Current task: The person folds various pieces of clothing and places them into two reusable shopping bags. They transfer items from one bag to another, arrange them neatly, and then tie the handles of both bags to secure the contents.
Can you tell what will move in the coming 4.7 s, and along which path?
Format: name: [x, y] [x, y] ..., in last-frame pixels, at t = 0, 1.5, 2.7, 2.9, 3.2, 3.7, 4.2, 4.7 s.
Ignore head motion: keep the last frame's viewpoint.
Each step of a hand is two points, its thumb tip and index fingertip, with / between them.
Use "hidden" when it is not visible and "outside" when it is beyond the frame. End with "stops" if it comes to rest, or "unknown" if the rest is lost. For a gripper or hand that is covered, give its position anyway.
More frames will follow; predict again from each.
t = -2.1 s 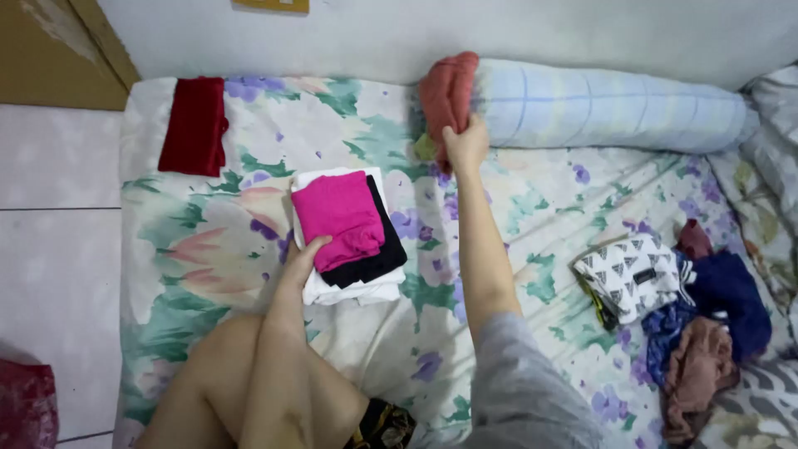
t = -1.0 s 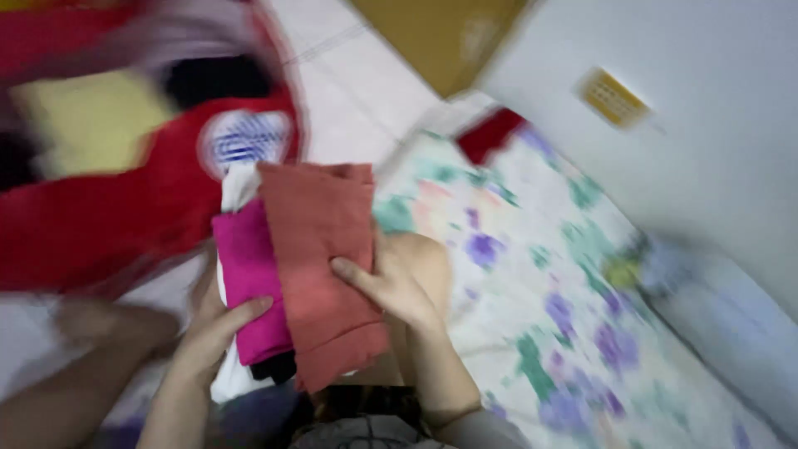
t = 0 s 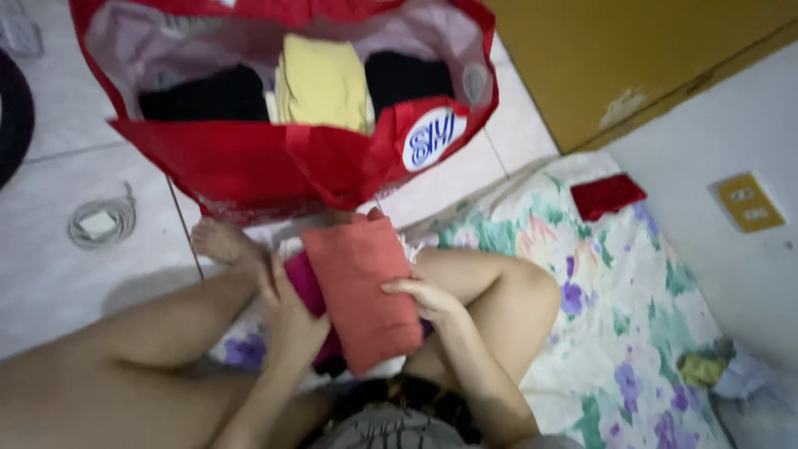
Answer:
salmon folded garment: [363, 292] [183, 102] [183, 102] [183, 102] [183, 102] [183, 102] [183, 102] hidden
pink and black folded garments: [304, 282] [314, 291] [461, 143] [371, 66] [310, 92] [294, 112] stops
stack of white folded clothes: [384, 365] [381, 288] [327, 303] [327, 305] [338, 298] [345, 305] [330, 293] [302, 142]
left hand: [332, 300]/[274, 256] [295, 288]/[268, 313] [291, 300]/[273, 286] [292, 304]/[276, 289] [301, 292]/[263, 268] [319, 294]/[305, 256] [298, 287]/[304, 255] [189, 94]/[110, 44]
right hand: [387, 287]/[375, 264] [364, 228]/[361, 232] [488, 165]/[480, 137] [409, 52]/[397, 45] [334, 101]/[349, 83] [395, 261]/[417, 233] [378, 304]/[369, 269] [351, 118]/[323, 127]

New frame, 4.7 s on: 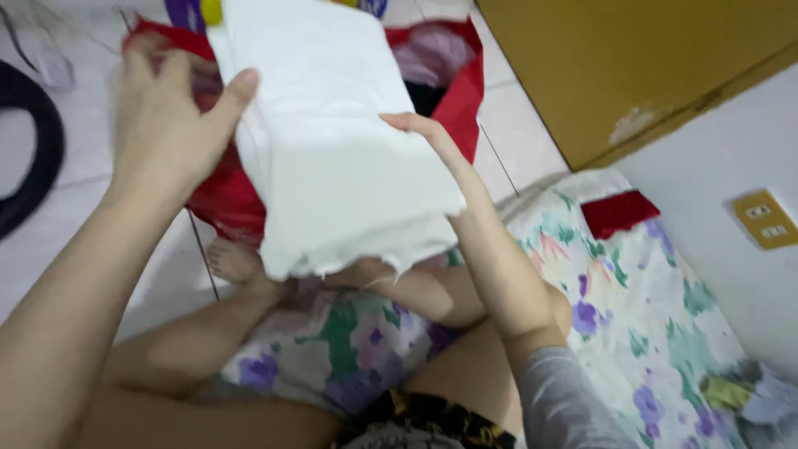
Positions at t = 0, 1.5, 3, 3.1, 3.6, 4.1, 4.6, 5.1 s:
stack of white folded clothes: [343, 143] [242, 157] stops
red SM shopping bag: [249, 187] [307, 149] [323, 144] [323, 144] [304, 150] [301, 120] [325, 120] [351, 129]
left hand: [256, 93]/[191, 53] [104, 91]/[124, 123] [359, 221]/[317, 216] [267, 155]/[226, 126] [101, 123]/[65, 130] [367, 159]/[334, 113] [397, 167]/[395, 153] [378, 113]/[384, 75]
right hand: [393, 113]/[366, 124] [235, 209]/[167, 125] [346, 184]/[329, 125] [382, 102]/[400, 63] [498, 90]/[511, 90] [492, 107]/[506, 98] [452, 150]/[446, 132] [423, 75]/[440, 86]

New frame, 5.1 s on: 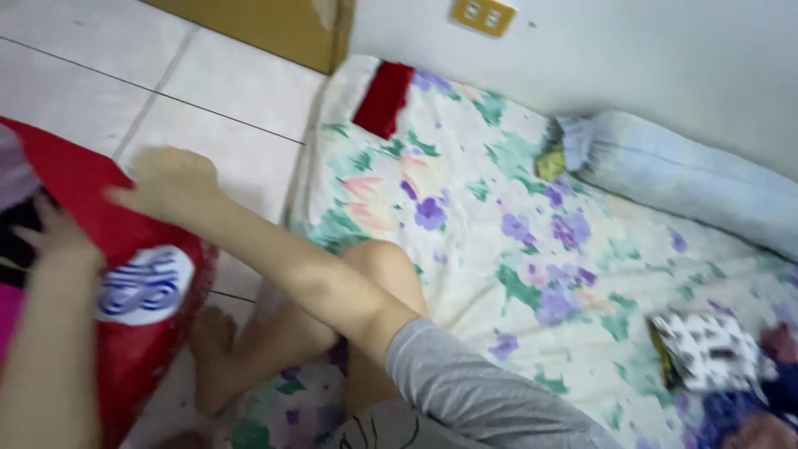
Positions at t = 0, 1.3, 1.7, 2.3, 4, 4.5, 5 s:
red SM shopping bag: [100, 293] outside stops
left hand: [126, 228]/[89, 185] [39, 306]/[19, 283] outside outside outside outside outside
right hand: [107, 199]/[147, 182] [108, 268]/[101, 252] unknown

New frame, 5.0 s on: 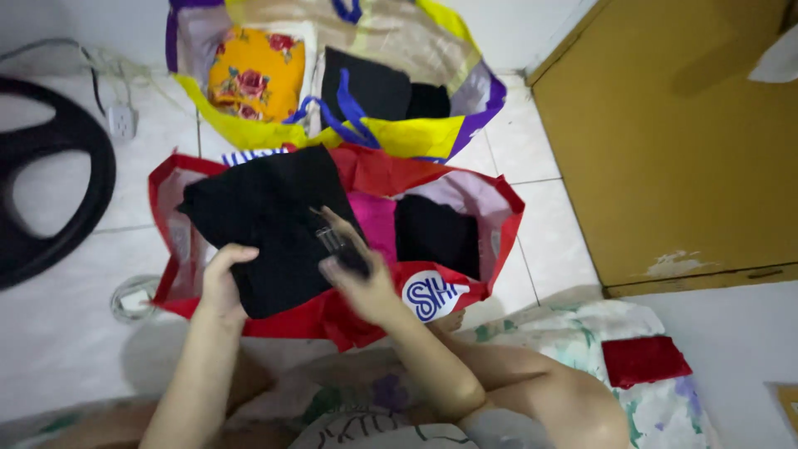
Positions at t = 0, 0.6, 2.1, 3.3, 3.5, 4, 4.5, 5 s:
black garment with small stripes: [277, 228] [306, 228] [290, 231] [248, 243] [255, 236] [233, 234] [243, 226] [246, 215]
orange floral garment: [257, 75] [257, 75] [257, 75] [257, 75] [257, 75] [257, 75] [257, 75] [260, 57]
left hand: [245, 254]/[266, 224] [231, 276]/[221, 244] [280, 232]/[263, 201] [199, 242]/[193, 258] [196, 239]/[197, 257] [259, 222]/[237, 219] [281, 260]/[244, 210] [288, 252]/[249, 199]
right hand: [334, 266]/[334, 234] [405, 242]/[412, 194] [343, 209]/[322, 212] [226, 261]/[220, 213] [224, 271]/[217, 213] [231, 267]/[228, 221] [340, 59]/[334, 57] [265, 71]/[274, 71]

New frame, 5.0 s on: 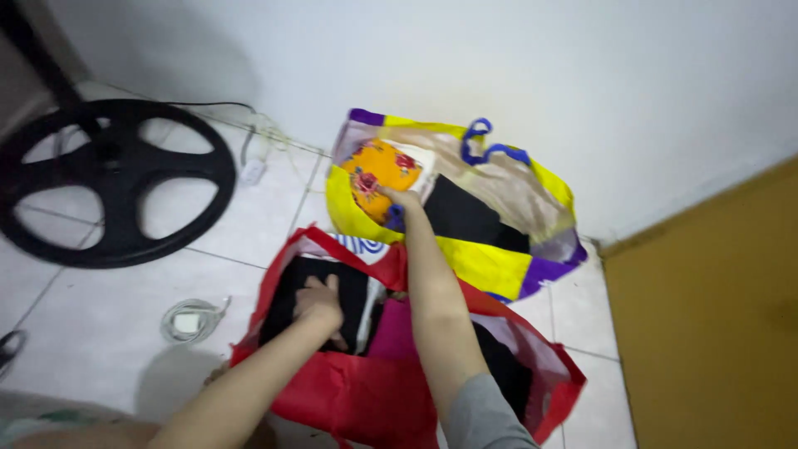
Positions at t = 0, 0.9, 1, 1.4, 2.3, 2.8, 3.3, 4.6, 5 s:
red SM shopping bag: [399, 355] [409, 364] [404, 358] [408, 365] [388, 349] [388, 349] [388, 349] [388, 349] [400, 324]
black garment with small stripes: [322, 299] [324, 352] stops
orange floral garment: [379, 175] [347, 325] [324, 302] [304, 318] [310, 307] [317, 298] [325, 290] stops
white folded garment: [421, 166] [421, 166] [421, 166] [421, 166] [387, 177] [385, 162] [467, 168] [520, 241] [487, 320]
left hand: [339, 346]/[325, 284] outside outside outside [334, 319]/[329, 292] [339, 298]/[338, 287] [374, 300]/[351, 292] [437, 299]/[438, 296] [484, 393]/[487, 367]
right hand: [378, 186]/[384, 187] [379, 313]/[365, 310] [353, 315]/[340, 311] [303, 332]/[323, 277] [396, 189]/[401, 193] [404, 167]/[408, 162] [531, 164]/[521, 145] [544, 257]/[538, 238] [510, 291]/[501, 294]

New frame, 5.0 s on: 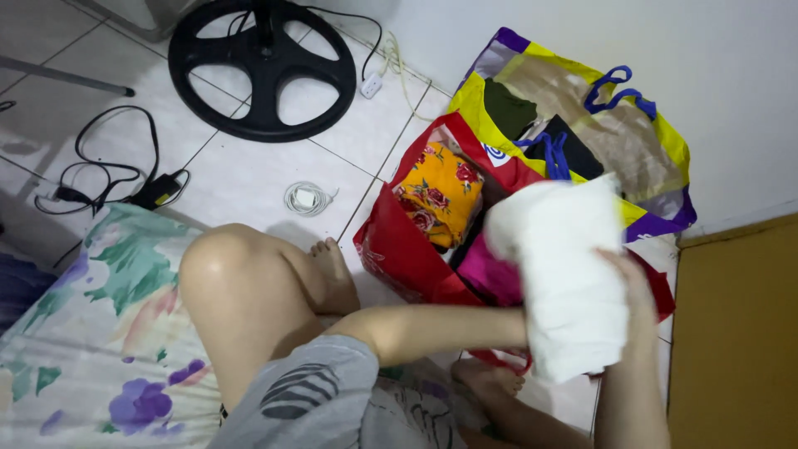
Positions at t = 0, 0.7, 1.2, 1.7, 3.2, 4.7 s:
red SM shopping bag: [480, 256] [482, 271] [467, 263] [458, 254] [425, 287] [405, 265]
white folded garment: [567, 274] [574, 324] [594, 324] [567, 318] [540, 309] [540, 309]
dark gray folded garment: [567, 150] [567, 150] [567, 150] [567, 150] [543, 171] [540, 352]
left hand: [536, 337]/[544, 318] [524, 411]/[567, 403] [566, 372]/[572, 358] [535, 368]/[591, 328] [527, 181]/[504, 164] [510, 352]/[516, 324]
right hand: [603, 254]/[589, 255] [590, 323]/[578, 320] [618, 320]/[665, 320] [645, 356]/[635, 339] [546, 182]/[566, 179] [592, 404]/[615, 352]

